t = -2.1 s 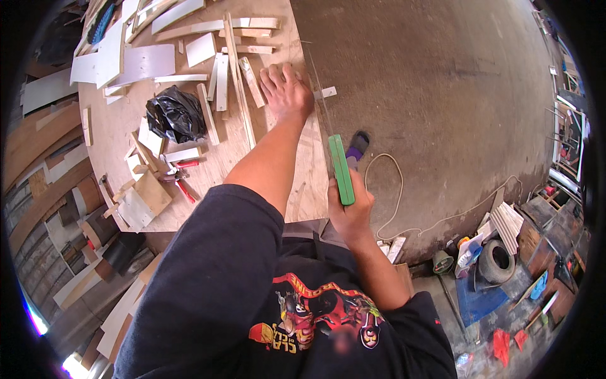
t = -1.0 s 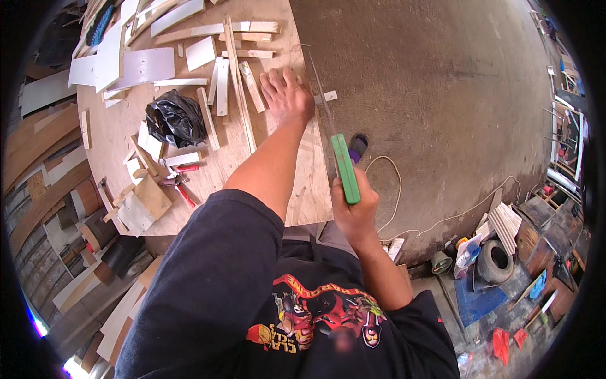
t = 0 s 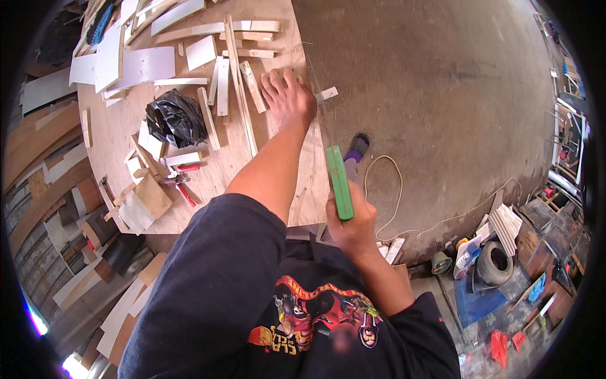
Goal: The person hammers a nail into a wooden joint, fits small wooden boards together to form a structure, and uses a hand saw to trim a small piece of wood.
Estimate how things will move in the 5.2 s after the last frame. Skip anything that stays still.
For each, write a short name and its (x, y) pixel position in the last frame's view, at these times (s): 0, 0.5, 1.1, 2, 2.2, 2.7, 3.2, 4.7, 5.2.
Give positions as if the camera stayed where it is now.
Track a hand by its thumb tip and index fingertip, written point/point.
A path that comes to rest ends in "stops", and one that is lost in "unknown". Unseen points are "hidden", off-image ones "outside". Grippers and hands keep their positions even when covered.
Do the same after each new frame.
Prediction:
hand saw with green handle: (330, 148) (338, 138) (328, 121) (341, 163) (362, 159) (316, 79) (242, 72) (237, 67) (237, 67)
short wooden strip: (318, 97) (317, 97) (316, 100) (316, 107) (314, 103) hidden hidden (333, 186) (319, 170)
left hand: (300, 83)/(286, 69) (298, 81)/(284, 69) (300, 83)/(285, 70) (298, 77)/(283, 66) (298, 81)/(283, 70) (304, 101)/(287, 86) (296, 146)/(289, 134) (335, 181)/(333, 182) (320, 168)/(316, 168)
right hand: (335, 201)/(342, 188) (338, 192)/(345, 178) (334, 176)/(340, 165) (344, 190)/(347, 182) (364, 200)/(369, 191) (325, 157)/(332, 132) (279, 117)/(272, 100) (349, 185)/(350, 178) (326, 176)/(331, 166)

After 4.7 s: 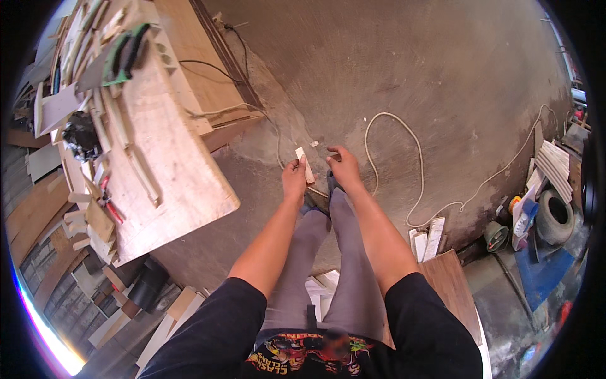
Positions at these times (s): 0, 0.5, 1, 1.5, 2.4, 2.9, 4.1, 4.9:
short wooden strip: (305, 165) (300, 155) (303, 160) (314, 157) (137, 225) (124, 214) (130, 173) (124, 203)
tiny wooden offcut: (314, 144) (314, 144) (315, 147) (323, 150) (122, 241) (117, 223) (112, 155) (118, 152)
left hand: (303, 156)/(305, 160) (299, 151)/(297, 152) (303, 157)/(299, 158) (316, 163)/(312, 155) (134, 230)/(144, 221) (119, 215)/(131, 211) (124, 170)/(132, 168) (121, 200)/(124, 199)
right hand: (328, 157)/(329, 148) (314, 160)/(318, 146) (311, 154)/(316, 143) (325, 152)/(325, 141) (138, 228)/(142, 223) (127, 213)/(129, 207) (117, 155)/(118, 145) (124, 198)/(117, 183)

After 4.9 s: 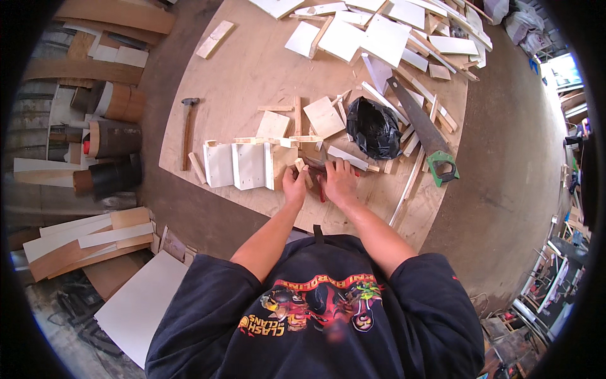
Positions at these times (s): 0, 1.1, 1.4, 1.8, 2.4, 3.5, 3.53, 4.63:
short wooden strip: (303, 171) (206, 210) (179, 240) (160, 256) (138, 232) (119, 211) stops
folded brown sandpaper: (317, 167) (183, 226) (157, 247) (141, 270) (116, 245) (100, 209) (100, 210) (102, 219)
left hand: (305, 167)/(303, 167) (193, 212)/(217, 212) (166, 241)/(185, 238) (149, 258)/(164, 251) (139, 229)/(136, 228) (120, 209)/(117, 208) (120, 210)/(118, 209) (123, 216)/(126, 219)
right hand: (322, 178)/(328, 162) (202, 218)/(199, 207) (171, 242)/(170, 232) (151, 258)/(149, 250) (126, 236)/(123, 229) (108, 204)/(108, 198) (108, 203)/(109, 197) (113, 211)/(110, 206)

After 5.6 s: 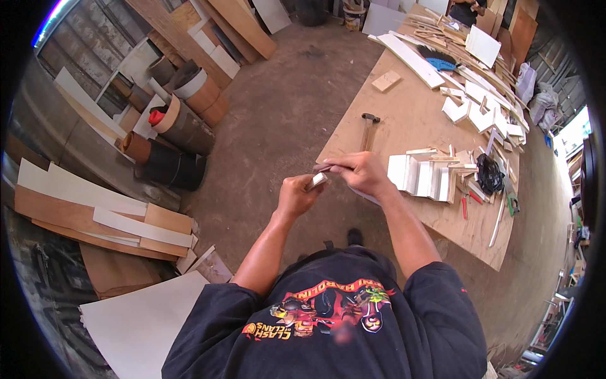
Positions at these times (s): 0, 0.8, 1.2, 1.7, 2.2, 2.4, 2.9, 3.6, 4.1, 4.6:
short wooden strip: (317, 180) (316, 185) (317, 187) (319, 188) (322, 175) (326, 171) (326, 182) (327, 180) (324, 178) (331, 177)
folded brown sandpaper: (324, 168) (333, 165) (322, 171) (323, 175) (337, 163) (341, 159) (334, 170) (334, 169) (334, 169) (343, 162)
left hand: (326, 184)/(319, 182) (329, 188)/(317, 196) (329, 194)/(316, 200) (331, 192)/(325, 198) (326, 177)/(328, 179) (323, 166)/(329, 175) (321, 168)/(336, 176) (317, 168)/(331, 179) (319, 165)/(333, 171) (323, 166)/(335, 183)
right hand: (334, 170)/(327, 163) (338, 169)/(329, 163) (335, 171)/(326, 165) (335, 177)/(326, 169) (346, 168)/(339, 160) (346, 166)/(340, 155) (345, 168)/(340, 158) (347, 166)/(347, 164) (343, 168)/(346, 168) (350, 166)/(353, 169)

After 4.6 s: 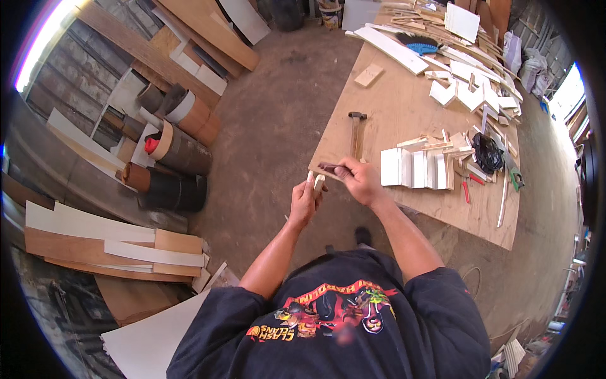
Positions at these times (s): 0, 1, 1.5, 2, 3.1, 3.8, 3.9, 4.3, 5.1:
short wooden strip: (319, 184) (319, 182) (315, 171) (327, 178) (321, 181) (323, 188) (323, 187) (323, 189) (335, 186)
folded brown sandpaper: (329, 168) (335, 167) (336, 162) (345, 154) (339, 170) (331, 182) (339, 171) (333, 183) (346, 180)
left hand: (310, 175)/(325, 190) (309, 173)/(324, 186) (305, 160)/(315, 161) (313, 164)/(332, 179) (302, 171)/(313, 187) (314, 170)/(324, 187) (314, 171)/(325, 189) (318, 170)/(327, 189) (331, 167)/(338, 186)
right hand: (335, 171)/(340, 173) (339, 169)/(343, 170) (325, 176)/(333, 176) (349, 156)/(347, 166) (342, 172)/(349, 173) (340, 177)/(343, 175) (344, 176)/(348, 174) (342, 182)/(344, 181) (352, 178)/(358, 179)

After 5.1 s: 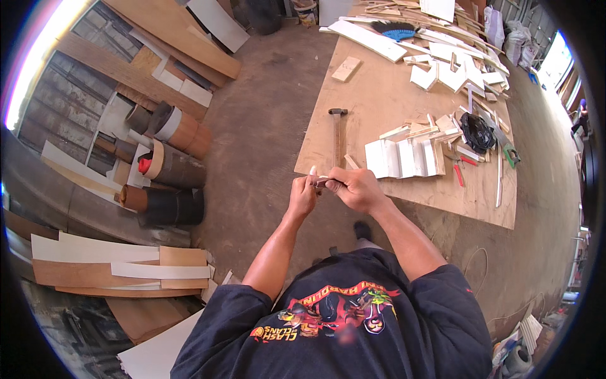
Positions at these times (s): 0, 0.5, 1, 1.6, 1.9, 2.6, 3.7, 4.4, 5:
short wooden strip: (318, 187) (337, 164) (350, 157) (351, 162) (358, 166) (442, 169) (463, 152) (464, 132) (429, 89)
folded brown sandpaper: (325, 181) (365, 153) (372, 150) (364, 180) (373, 183) (452, 176) (467, 166) (472, 139) (436, 105)
miniature wooden staircase: (404, 157) (404, 157) (404, 157) (404, 157) (404, 157) (404, 157) (399, 161) (410, 155) (405, 141)
left hand: (312, 169)/(322, 187) (325, 151)/(343, 167) (340, 138)/(359, 140) (333, 145)/(353, 156) (339, 151)/(356, 158) (439, 150)/(442, 153) (440, 144)/(432, 137) (433, 127)/(426, 124) (419, 110)/(412, 104)
right hand: (331, 178)/(337, 178) (369, 153)/(374, 158) (379, 154)/(381, 155) (369, 185)/(374, 182) (376, 191)/(382, 189) (452, 180)/(457, 176) (467, 151)/(463, 158) (465, 139)/(467, 130) (432, 96)/(431, 88)

